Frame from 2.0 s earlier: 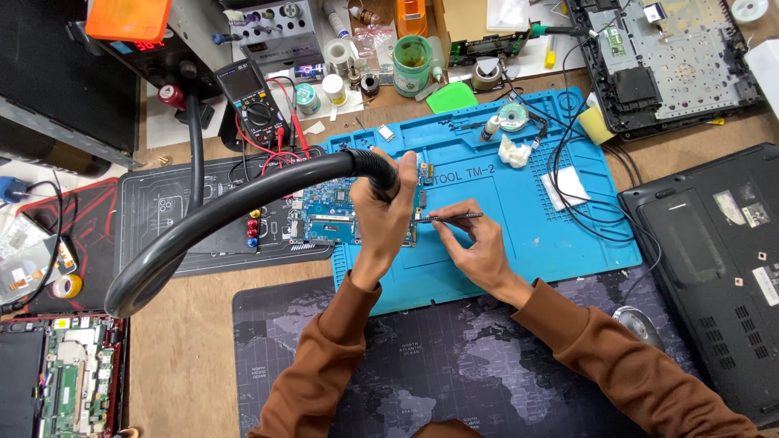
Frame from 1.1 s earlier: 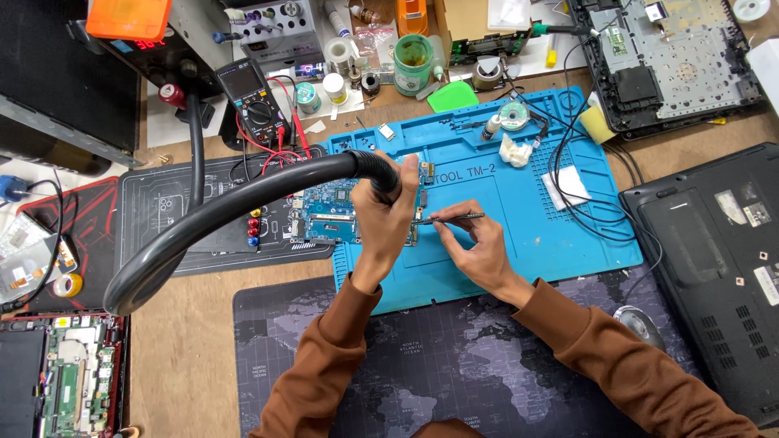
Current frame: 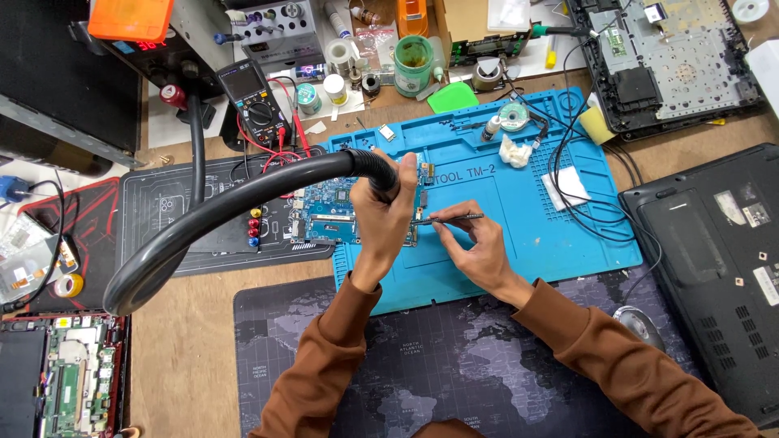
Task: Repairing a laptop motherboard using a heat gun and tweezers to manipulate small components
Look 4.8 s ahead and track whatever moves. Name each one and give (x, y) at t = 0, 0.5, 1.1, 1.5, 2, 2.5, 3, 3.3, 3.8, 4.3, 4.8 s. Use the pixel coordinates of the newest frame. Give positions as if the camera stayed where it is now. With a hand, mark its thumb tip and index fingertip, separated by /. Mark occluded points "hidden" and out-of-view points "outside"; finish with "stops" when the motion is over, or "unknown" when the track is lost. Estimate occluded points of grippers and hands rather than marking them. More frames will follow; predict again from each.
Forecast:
black heat gun with hose: (382, 179) (380, 180) (331, 211) (313, 219) (297, 195) (220, 180) (149, 193) (82, 182) outside (50, 106) (65, 48)
metal tweezers: (454, 218) (457, 216) (457, 203) (471, 210) stops
left hand: (412, 158)/(408, 197) (409, 160)/(404, 197) (343, 168)/(356, 197) (287, 196)/(317, 195) (267, 215)/(265, 166) (227, 272)/(228, 301) (141, 226)/(108, 223) (85, 220)/(46, 239) outside (99, 169)/(107, 179) (100, 109)/(114, 120)
right hand: (437, 223)/(437, 218) (439, 221)/(443, 215) (449, 203)/(442, 208) (456, 227)/(456, 202) (315, 199)/(291, 211) (224, 182)/(225, 194) (171, 245)/(163, 233) (196, 331)/(179, 335) (244, 315)/(233, 317) (279, 307)/(271, 302) (236, 266)/(244, 254)

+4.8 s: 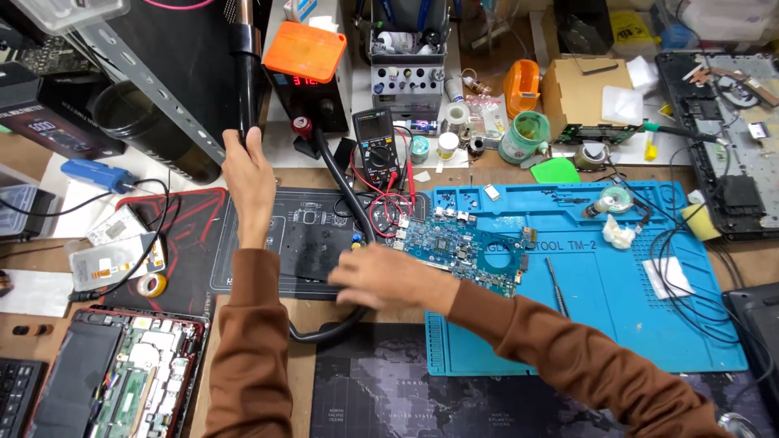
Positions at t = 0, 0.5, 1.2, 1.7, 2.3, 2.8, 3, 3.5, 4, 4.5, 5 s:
left hand: (250, 130)/(251, 140) (254, 111)/(249, 116) (261, 122)/(253, 122) (264, 121)/(254, 119) (264, 121)/(254, 119) (271, 144)/(250, 135) (285, 159)/(254, 142) (396, 187)/(388, 167) (496, 215)/(492, 199) (552, 219)/(548, 203) (587, 222)/(585, 206)
right hand: (333, 298)/(337, 286) (340, 179)/(338, 144) (332, 154)/(331, 110) (330, 150)/(327, 108) (329, 149)/(328, 108) (335, 157)/(331, 109) (355, 182)/(349, 127) (455, 226)/(443, 205) (540, 244)/(528, 225) (600, 234)/(592, 214) (662, 214)/(646, 200)

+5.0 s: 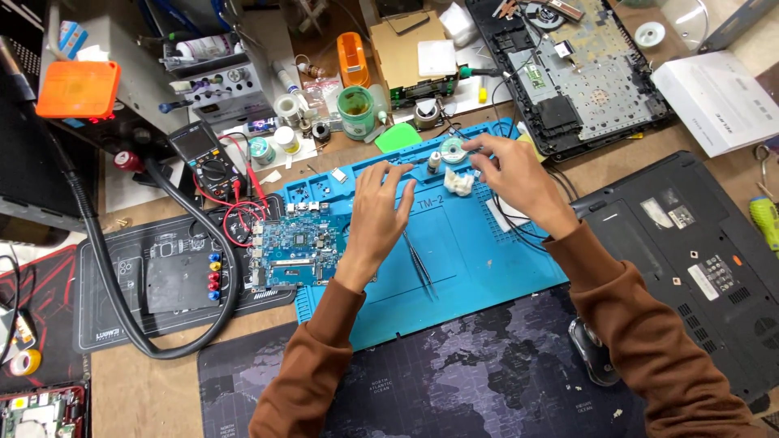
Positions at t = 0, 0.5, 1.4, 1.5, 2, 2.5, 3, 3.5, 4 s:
metal tweezers: (417, 262) (417, 262) (417, 262) (417, 262) (396, 251) (326, 186) (270, 130) (229, 86) hidden
crumpled white tissue wad: (458, 183) (451, 178) (351, 227) (345, 233) (318, 242) (279, 224) (218, 156) (214, 130) (215, 127)
left hand: (413, 184)/(411, 168) (424, 202)/(429, 186) (352, 228)/(359, 217) (346, 232)/(354, 221) (318, 239)/(326, 227) (277, 220)/(281, 207) (222, 155)/(218, 141) (207, 131)/(208, 119) (212, 130)/(214, 119)
right hand: (475, 157)/(462, 148) (459, 186)/(455, 179) (418, 260)/(417, 237) (415, 265)/(415, 241) (395, 238)/(382, 238) (319, 205)/(319, 192) (266, 134)/(264, 124) (227, 88)/(222, 81) (228, 88)/(218, 71)

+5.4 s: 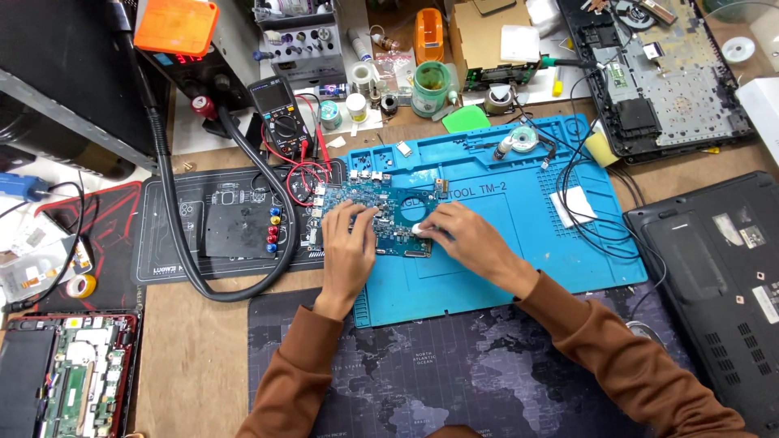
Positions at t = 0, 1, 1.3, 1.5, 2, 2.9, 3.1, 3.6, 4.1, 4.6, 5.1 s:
crumpled white tissue wad: (419, 229) (418, 229) (417, 229) (418, 228) (416, 229) (416, 229) (417, 228) (416, 228) (433, 214) (416, 227) (415, 226)
right hand: (423, 233)/(424, 231) (427, 226)/(424, 231) (433, 231)/(424, 237) (425, 227)/(425, 231) (429, 229)/(428, 233) (423, 233)/(425, 234) (423, 230)/(427, 237) (424, 231)/(423, 232) (430, 214)/(431, 213) (420, 235)/(421, 237) (420, 230)/(423, 237)

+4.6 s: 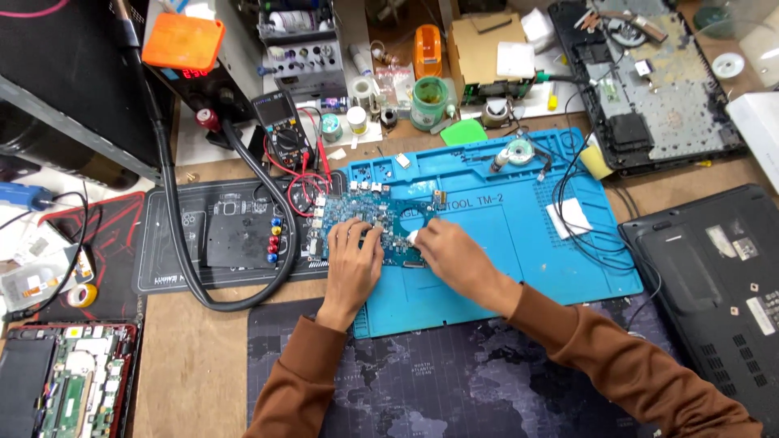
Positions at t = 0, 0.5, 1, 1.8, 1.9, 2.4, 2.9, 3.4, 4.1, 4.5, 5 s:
blue laptop motherboard: (375, 226) (375, 226) (375, 226) (375, 226) (375, 226) (375, 226) (375, 226) (377, 227) (400, 255) stops
crumpled white tissue wad: (415, 237) (413, 237) (413, 236) (421, 236) (420, 236) (418, 236) (443, 189) (442, 191) (412, 186) (384, 190) (403, 188)
left hand: (375, 239)/(378, 232) (374, 240)/(381, 231) (374, 239)/(380, 229) (375, 239)/(381, 231) (375, 240)/(381, 231) (376, 240)/(381, 232) (374, 240)/(381, 232) (339, 226)/(338, 213) (358, 202)/(360, 200) (342, 192)/(359, 193) (344, 192)/(361, 194)
right hand: (419, 245)/(420, 247) (419, 241)/(421, 248) (419, 243)/(421, 246) (429, 241)/(429, 243) (429, 243)/(428, 244) (422, 242)/(425, 243) (447, 192)/(448, 192) (446, 192)/(444, 193) (417, 188)/(418, 188) (387, 193)/(391, 195) (409, 192)/(410, 194)

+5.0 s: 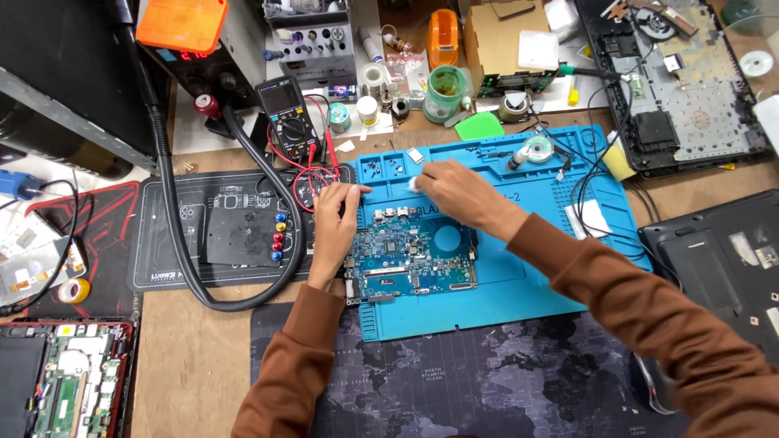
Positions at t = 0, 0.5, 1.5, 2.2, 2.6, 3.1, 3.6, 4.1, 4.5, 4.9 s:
black heat gun with hose: (136, 61) (136, 61) (136, 61) (136, 61) (136, 61) (136, 61) (132, 63) (101, 62) (252, 106) (384, 170)
crumpled white tissue wad: (415, 184) (414, 182) (418, 173) (406, 199) (315, 190) (298, 185) (310, 181) (303, 167) (330, 157) hidden
left hand: (355, 188)/(372, 190) (354, 186)/(370, 190) (352, 186)/(368, 191) (322, 186)/(335, 186) (226, 173)/(223, 161) (178, 116)/(126, 99) (160, 108)/(151, 109) (128, 112)/(113, 106) (202, 154)/(189, 139) (330, 170)/(346, 150)
right hand: (421, 188)/(422, 190) (426, 183)/(418, 190) (424, 178)/(422, 176) (417, 188)/(407, 201) (321, 191)/(315, 193) (299, 189)/(296, 192) (316, 185)/(311, 187) (311, 170)/(302, 167) (334, 171)/(325, 168) (381, 171)/(384, 148)

